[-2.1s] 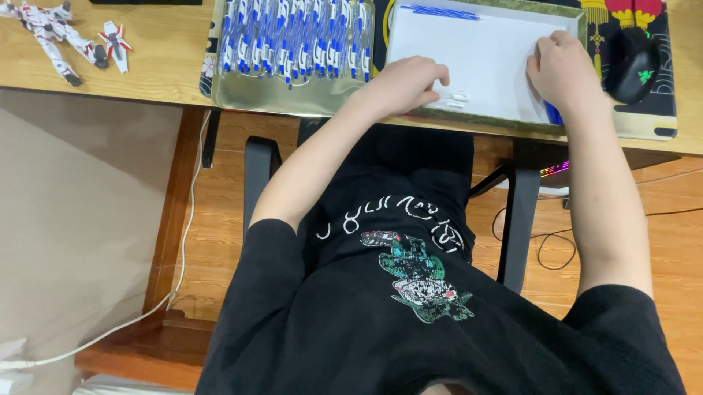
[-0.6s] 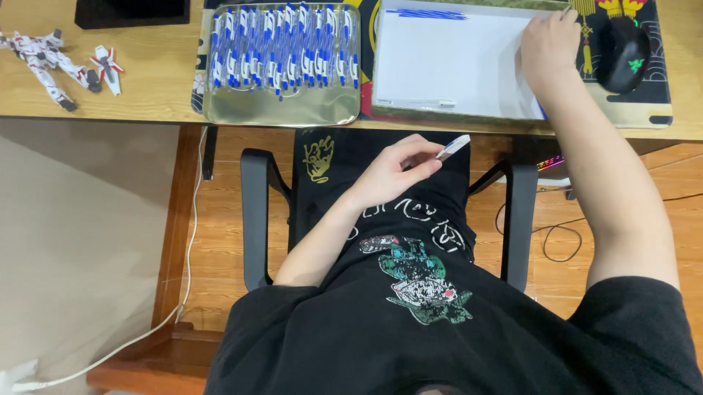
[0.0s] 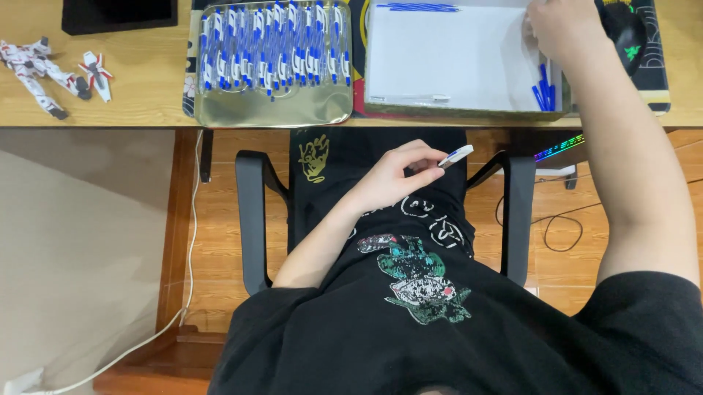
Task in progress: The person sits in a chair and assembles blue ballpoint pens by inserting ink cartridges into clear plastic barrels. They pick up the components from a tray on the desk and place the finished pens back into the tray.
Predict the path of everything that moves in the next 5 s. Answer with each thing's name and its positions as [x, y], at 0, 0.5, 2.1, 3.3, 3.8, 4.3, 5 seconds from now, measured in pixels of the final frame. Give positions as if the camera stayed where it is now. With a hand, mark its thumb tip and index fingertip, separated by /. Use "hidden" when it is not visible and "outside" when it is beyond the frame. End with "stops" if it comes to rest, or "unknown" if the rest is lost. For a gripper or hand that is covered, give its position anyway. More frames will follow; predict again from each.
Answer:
clear pen barrel with white clip: [448, 160] [443, 159] [425, 140] [447, 151] [442, 158] [432, 130] [419, 158]
thin blue ink cartridge: hidden hidden hidden hidden hidden [542, 102] [490, 134]
left hand: [439, 173]/[450, 160] [436, 171]/[445, 157] [407, 144]/[418, 132] [438, 154]/[450, 145] [436, 161]/[446, 151] [434, 142]/[446, 118] [437, 162]/[441, 151]
right hand: [544, 24]/[541, 14] [544, 21]/[551, 20] [453, 153]/[439, 136] unknown

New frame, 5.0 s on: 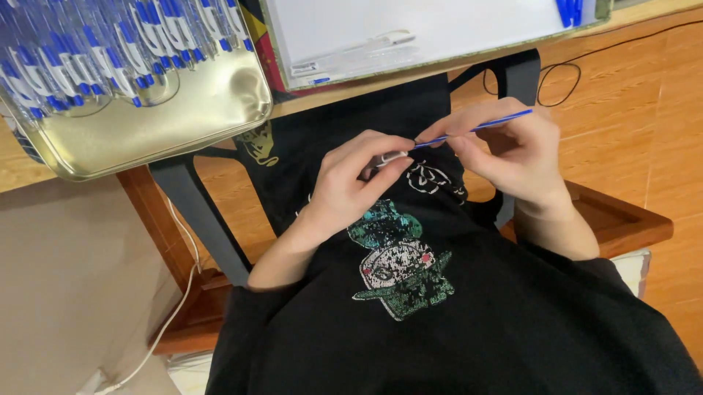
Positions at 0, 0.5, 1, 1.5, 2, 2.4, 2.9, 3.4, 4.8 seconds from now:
clear pen barrel with white clip: [382, 161] [386, 182] [397, 227] [383, 222] [393, 221] [392, 223] [393, 218] [401, 211] [362, 217]
thin blue ink cartridge: [475, 128] [470, 162] [471, 201] hidden hidden hidden hidden hidden hidden
blue pen plunger: hidden hidden hidden hidden hidden hidden hidden outside [415, 185]
left hand: [406, 160]/[410, 147] [406, 177]/[415, 168] [420, 225]/[426, 209] [407, 223]/[413, 211] [419, 221]/[427, 209] [419, 221]/[425, 212] [419, 221]/[422, 208] [425, 211]/[424, 203] [389, 210]/[392, 198]
right hand: [450, 140]/[450, 136] [444, 166]/[446, 163] [458, 206]/[454, 188] outside outside outside [529, 15]/[561, 24] [549, 5]/[557, 7] [400, 187]/[393, 189]

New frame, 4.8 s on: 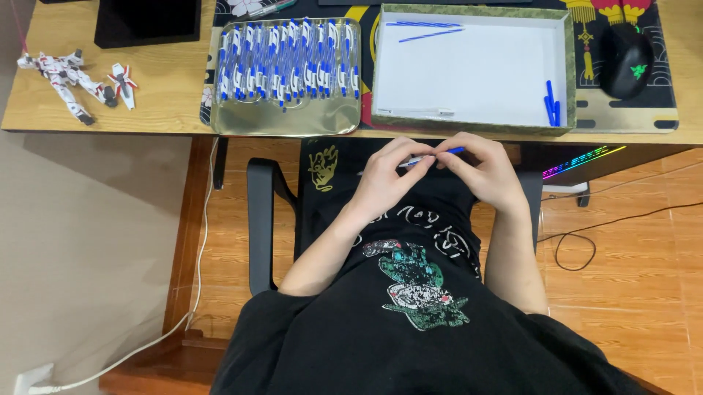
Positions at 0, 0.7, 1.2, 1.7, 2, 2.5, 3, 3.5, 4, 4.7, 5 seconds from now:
clear pen barrel with white clip: [411, 161] [408, 161] [408, 161] [411, 163] [420, 159] [423, 152] [426, 164] [434, 161] [435, 167] [424, 151] [422, 148]
blue pen plunger: [451, 151] [439, 151] [439, 152] [432, 158] hidden hidden hidden hidden hidden hidden hidden
left hand: [431, 158]/[435, 149] [428, 157]/[431, 148] [429, 159]/[431, 148] [429, 164]/[431, 143] [430, 166]/[433, 142] [417, 153]/[424, 145] [419, 161]/[425, 156] [426, 165]/[432, 157] [426, 165]/[431, 158] [420, 158]/[428, 139] [419, 156]/[419, 144]
right hand: [440, 153]/[435, 152] [447, 148]/[446, 144] [446, 149]/[444, 144] [436, 159]/[436, 151] [442, 152]/[442, 146] [444, 146]/[437, 144] [445, 162]/[436, 158] [490, 141]/[464, 151] [467, 154]/[433, 163] [486, 133]/[447, 136] [468, 134]/[445, 138]

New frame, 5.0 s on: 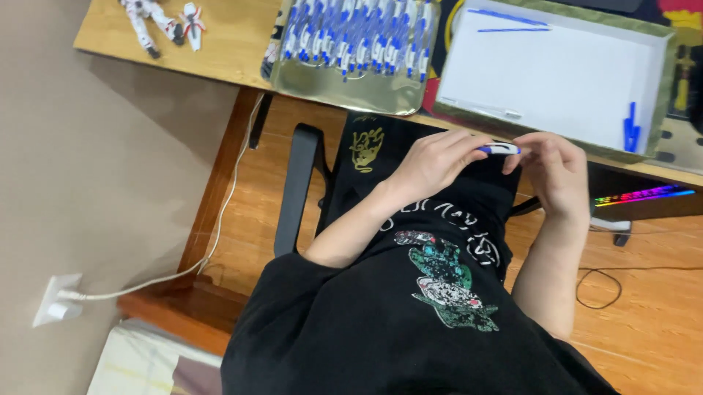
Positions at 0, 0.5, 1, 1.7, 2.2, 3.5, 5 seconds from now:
clear pen barrel with white clip: [489, 148] [385, 82] [363, 72] [493, 144] [459, 132] hidden hidden
left hand: [484, 155]/[488, 143] [399, 82]/[399, 68] [371, 69]/[371, 42] [491, 159]/[505, 135] [463, 132]/[468, 114] [400, 30]/[411, 12] [415, 64]/[437, 43]
right hand: [543, 143]/[514, 142] [521, 143]/[503, 147] [513, 146]/[496, 149] [502, 145]/[503, 138] [480, 158]/[473, 151] [529, 138]/[519, 137] [536, 143]/[526, 141]

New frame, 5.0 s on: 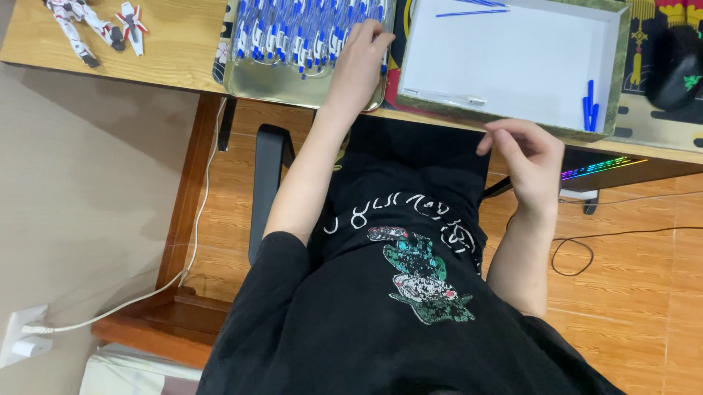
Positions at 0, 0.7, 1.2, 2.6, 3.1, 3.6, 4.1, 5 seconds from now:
thin blue ink cartridge: [472, 13] [472, 13] [472, 13] [472, 13] [472, 13] [472, 13] [472, 13] [496, 43]
left hand: [372, 55]/[392, 31] [419, 92]/[429, 79] [412, 166]/[410, 157] [386, 135]/[388, 134] [386, 135]/[389, 133] [389, 140]/[389, 138] [328, 58]/[336, 59] [257, 39]/[249, 19]
right hand: [495, 131]/[485, 129] outside/[606, 389] outside [496, 89]/[481, 92] [512, 111]/[512, 117] [478, 73]/[475, 76] [473, 42]/[472, 34] [512, 58]/[499, 35]

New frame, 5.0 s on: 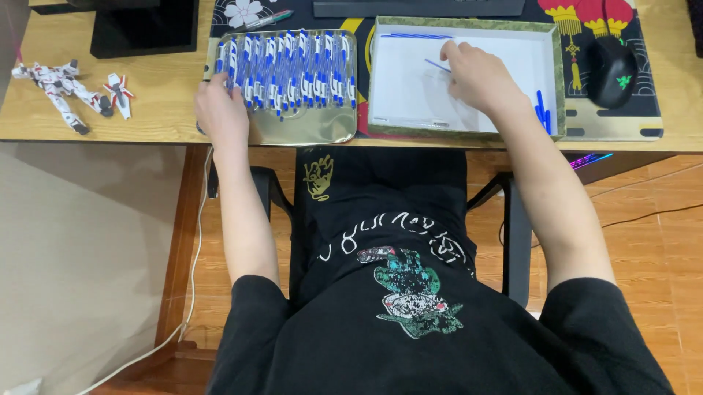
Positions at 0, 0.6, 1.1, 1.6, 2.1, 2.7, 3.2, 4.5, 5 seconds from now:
thin blue ink cartridge: [442, 67] [516, 122] [484, 139] [456, 162] [437, 169] [433, 171] [460, 155] [479, 169] [574, 59]
clear ballpoint pen with white clip: [220, 68] [223, 81] [335, 124] [402, 146] [398, 149] [393, 144] [413, 148] [429, 162] [437, 171]
blue pen plunger: hidden hidden [299, 125] [370, 140] [376, 141] [367, 139] [415, 138] [445, 152] [539, 89]
left hand: [232, 88]/[223, 73] [227, 79]/[222, 75] [313, 116]/[303, 94] [385, 135]/[389, 122] [394, 138]/[394, 126] [385, 134]/[384, 124] [415, 156]/[412, 138] [429, 170]/[432, 153] [433, 177]/[443, 168]
right hand: [462, 77]/[447, 60] [521, 119]/[505, 105] [469, 133]/[461, 125] [432, 153]/[421, 146] [420, 154]/[410, 147] [418, 156]/[407, 150] [435, 149]/[421, 149] [443, 150]/[440, 148] [540, 71]/[535, 70]

